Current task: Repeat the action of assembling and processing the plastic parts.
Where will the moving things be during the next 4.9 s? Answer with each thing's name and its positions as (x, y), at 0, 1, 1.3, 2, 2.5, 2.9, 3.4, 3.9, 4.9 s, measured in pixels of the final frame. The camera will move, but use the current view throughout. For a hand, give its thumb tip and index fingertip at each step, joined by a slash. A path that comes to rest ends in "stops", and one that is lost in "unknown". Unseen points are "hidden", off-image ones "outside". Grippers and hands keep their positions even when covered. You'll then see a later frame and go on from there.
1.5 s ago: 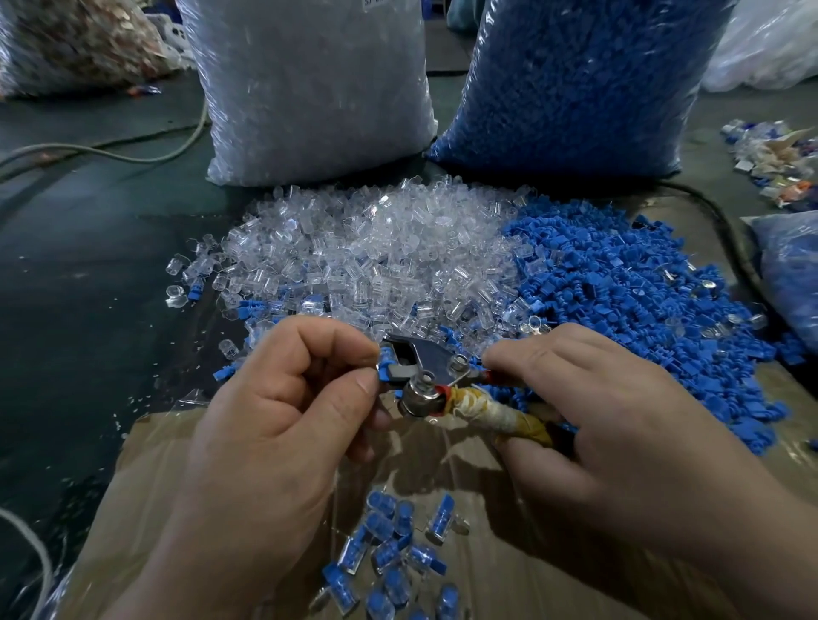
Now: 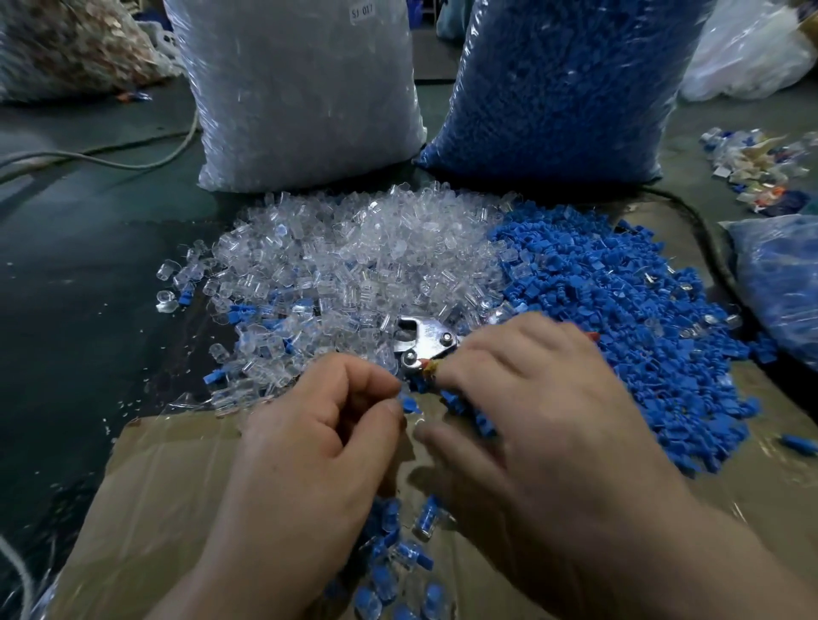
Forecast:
pliers with red and taped yellow handles: (437, 358) (468, 359) stops
assembled blue and clear plastic part: (406, 403) (420, 477) (424, 500) stops
left hand: (402, 399)/(408, 387) (396, 430)/(379, 437) (399, 411)/(386, 391) (423, 444)/(422, 367) (413, 436)/(403, 415) (402, 417)/(404, 405) (408, 411)/(411, 415) (423, 476)/(435, 445) (400, 421)/(417, 403)
right hand: (422, 405)/(443, 382) (427, 426)/(434, 421) (426, 413)/(422, 387) (439, 411)/(453, 404) (451, 406)/(464, 415) (446, 409)/(453, 386) (458, 401)/(463, 417) (466, 418)/(459, 419) (617, 310)/(635, 271)

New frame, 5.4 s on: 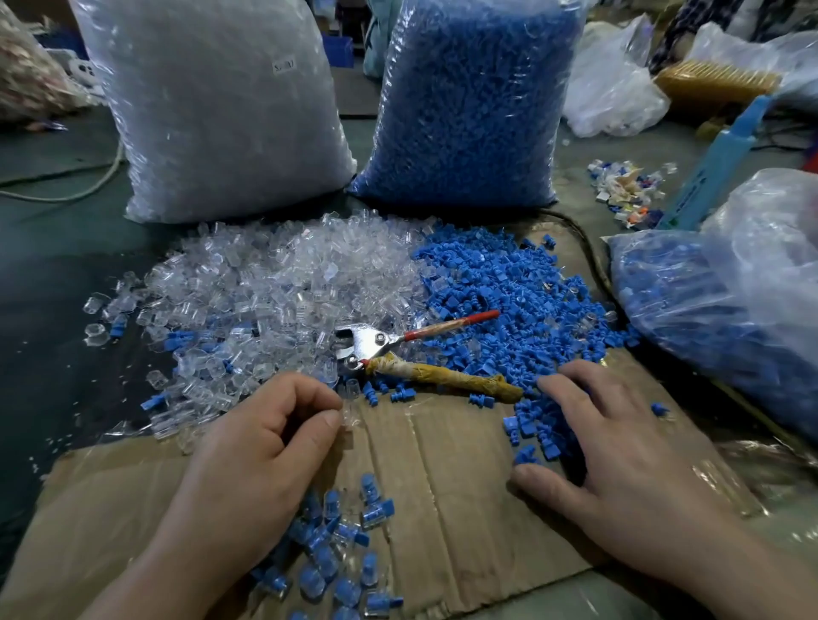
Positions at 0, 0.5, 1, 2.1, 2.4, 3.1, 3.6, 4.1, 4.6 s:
bunch of loose blue plastic plugs: (542, 424) (471, 426) (384, 400) stops
clear plastic cap: hidden hidden hidden (349, 420) (331, 410) (329, 399) (326, 400) (323, 401) (330, 405)
left hand: (341, 418)/(349, 411) (350, 424)/(358, 414) (347, 422)/(354, 409) (345, 429)/(347, 423) (315, 417)/(327, 408) (335, 409)/(331, 397) (344, 408)/(338, 386) (328, 410)/(325, 398) (335, 413)/(329, 394)
right hand: (521, 472)/(528, 376) (440, 452)/(467, 406) (467, 421)/(495, 381) (412, 414)/(423, 411) (453, 448)/(439, 408) (343, 394)/(338, 404) (323, 412)/(306, 377) (409, 376)/(398, 304) (430, 387)/(394, 314)

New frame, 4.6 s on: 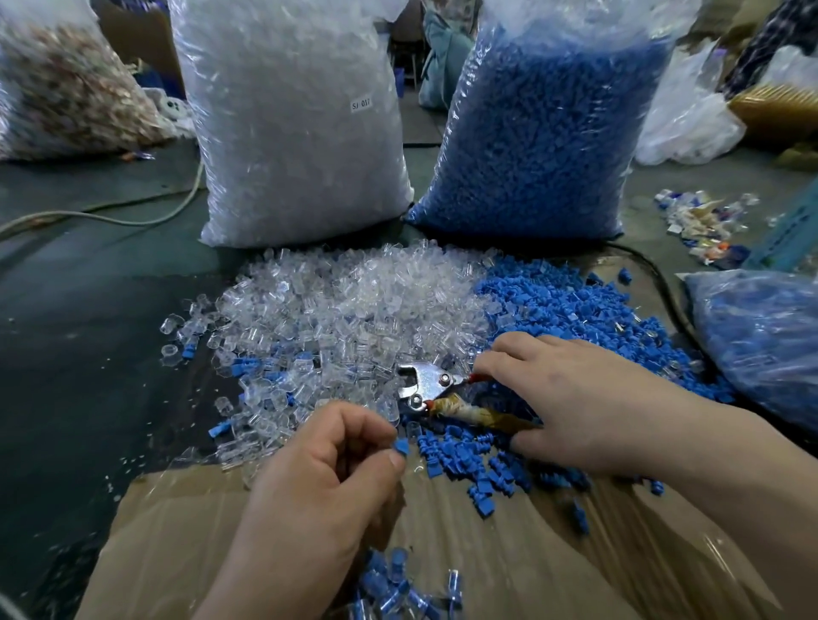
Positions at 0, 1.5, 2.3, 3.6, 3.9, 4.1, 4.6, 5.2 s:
pliers with red and taped yellow handles: (458, 403) (443, 430) (454, 412) stops
clear plastic cap: (394, 451) (367, 425) (400, 451) hidden hidden hidden hidden hidden
blue plastic plug: (401, 446) (369, 419) (409, 446) hidden hidden hidden hidden hidden
blue plastic plug: hidden outside outside hidden hidden hidden hidden (470, 407)
left hand: (397, 460)/(394, 441) (366, 433)/(367, 409) (400, 438)/(410, 437) (391, 520)/(389, 513) unknown
right hand: (494, 436)/(457, 353) (471, 465)/(442, 419) (403, 453)/(425, 443) (544, 614)/(537, 544) unknown

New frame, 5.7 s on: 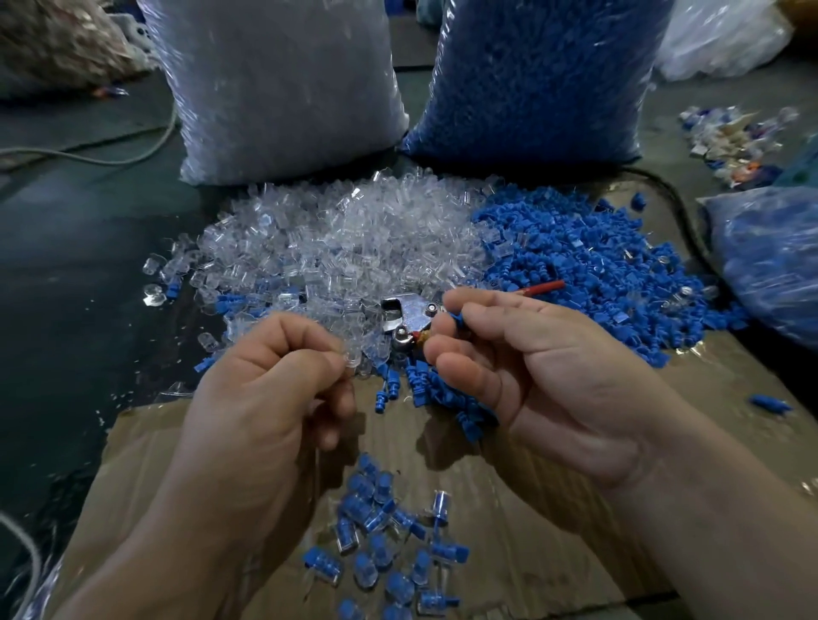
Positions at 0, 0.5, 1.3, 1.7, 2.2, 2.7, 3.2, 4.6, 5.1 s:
pliers with red and taped yellow handles: (424, 317) (424, 317) (424, 317) (424, 317) (424, 317) (445, 333) (449, 293) (440, 360) (460, 340)
blue plastic plug: (459, 321) (462, 323) (391, 358) (385, 357) (379, 356) (373, 355) (362, 353) (359, 343) (343, 331)
clear plastic cap: (350, 359) (370, 352) (384, 367) (380, 366) (374, 363) (368, 361) (360, 360) (359, 352) (342, 341)
left hand: (335, 373)/(339, 370) (356, 363)/(358, 368) (381, 367)/(382, 377) (374, 383)/(375, 384) (415, 387)/(389, 353) (375, 383)/(373, 347) (360, 376)/(357, 348) (355, 365)/(355, 339) (347, 351)/(336, 335)
right hand: (458, 312)/(433, 300) (462, 315)/(444, 295) (400, 356)/(403, 356) (393, 369)/(384, 363) (391, 388)/(383, 362) (470, 361)/(468, 258) (483, 314)/(471, 276) (458, 394)/(441, 328) (467, 370)/(469, 313)

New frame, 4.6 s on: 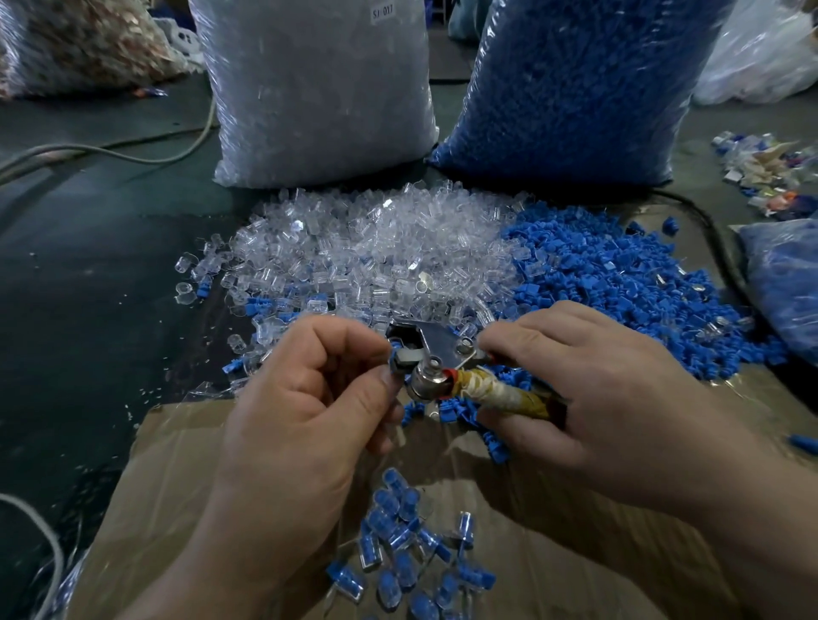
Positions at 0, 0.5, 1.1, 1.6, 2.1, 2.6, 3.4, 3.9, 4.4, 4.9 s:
pliers with red and taped yellow handles: (476, 382) (495, 362) (480, 356) (486, 350) stops
blue plastic plug: (395, 359) (378, 346) (418, 384) hidden hidden hidden (389, 490) stops
clear plastic cap: (390, 367) (373, 355) hidden hidden hidden hidden (374, 484) stops
left hand: (390, 381)/(391, 355) (381, 366)/(373, 350) (409, 385)/(411, 365) (411, 371)/(423, 386) (425, 413)/(413, 403) (430, 449)/(402, 448) (410, 411)/(391, 374) (402, 408)/(383, 386) (365, 408)/(377, 397) (362, 419)/(365, 413)
right hand: (490, 417)/(472, 347) (500, 393)/(500, 333) (454, 381)/(471, 356) (451, 382)/(457, 391) (460, 443)/(517, 465) (445, 393)/(467, 387) (417, 400)/(417, 350) (471, 422)/(467, 426) (472, 432)/(461, 437) (424, 424)/(421, 422)

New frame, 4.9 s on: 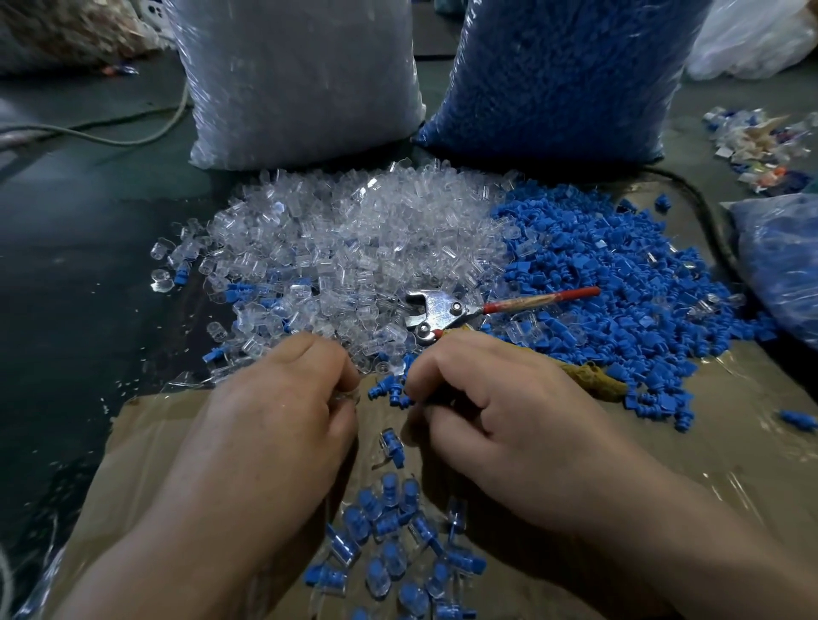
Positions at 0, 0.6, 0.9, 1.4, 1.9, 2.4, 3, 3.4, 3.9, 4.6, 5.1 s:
pliers with red and taped yellow handles: (463, 316) (463, 316) (463, 316) (463, 316) (463, 316) (463, 316) (472, 314) (470, 321) (466, 361) (467, 369) (479, 317)
blue plastic plug: hidden (412, 373) (463, 328) (433, 350) (413, 368) (400, 364) (394, 362) (381, 349) (376, 349) (377, 345) (407, 376)
clear plastic cap: (345, 398) (364, 386) (383, 354) (402, 364) (404, 373) (390, 369) (386, 367) (376, 357) (373, 355) (375, 354) (398, 380)
left hand: (350, 405)/(353, 398) (383, 400)/(353, 404) (382, 371)/(376, 347) (406, 387)/(399, 358) (409, 384)/(409, 368) (406, 394)/(389, 364) (395, 389)/(384, 364) (396, 376)/(375, 353) (381, 373)/(371, 349) (382, 370)/(376, 346) (398, 382)/(403, 363)
right hand: (413, 408)/(410, 405) (424, 374)/(408, 371) (465, 325)/(446, 314) (439, 345)/(447, 369) (422, 377)/(407, 371) (449, 368)/(432, 283) (501, 329)/(501, 295) (496, 360)/(493, 333) (482, 404)/(473, 333) (481, 408)/(469, 360) (483, 340)/(499, 283)

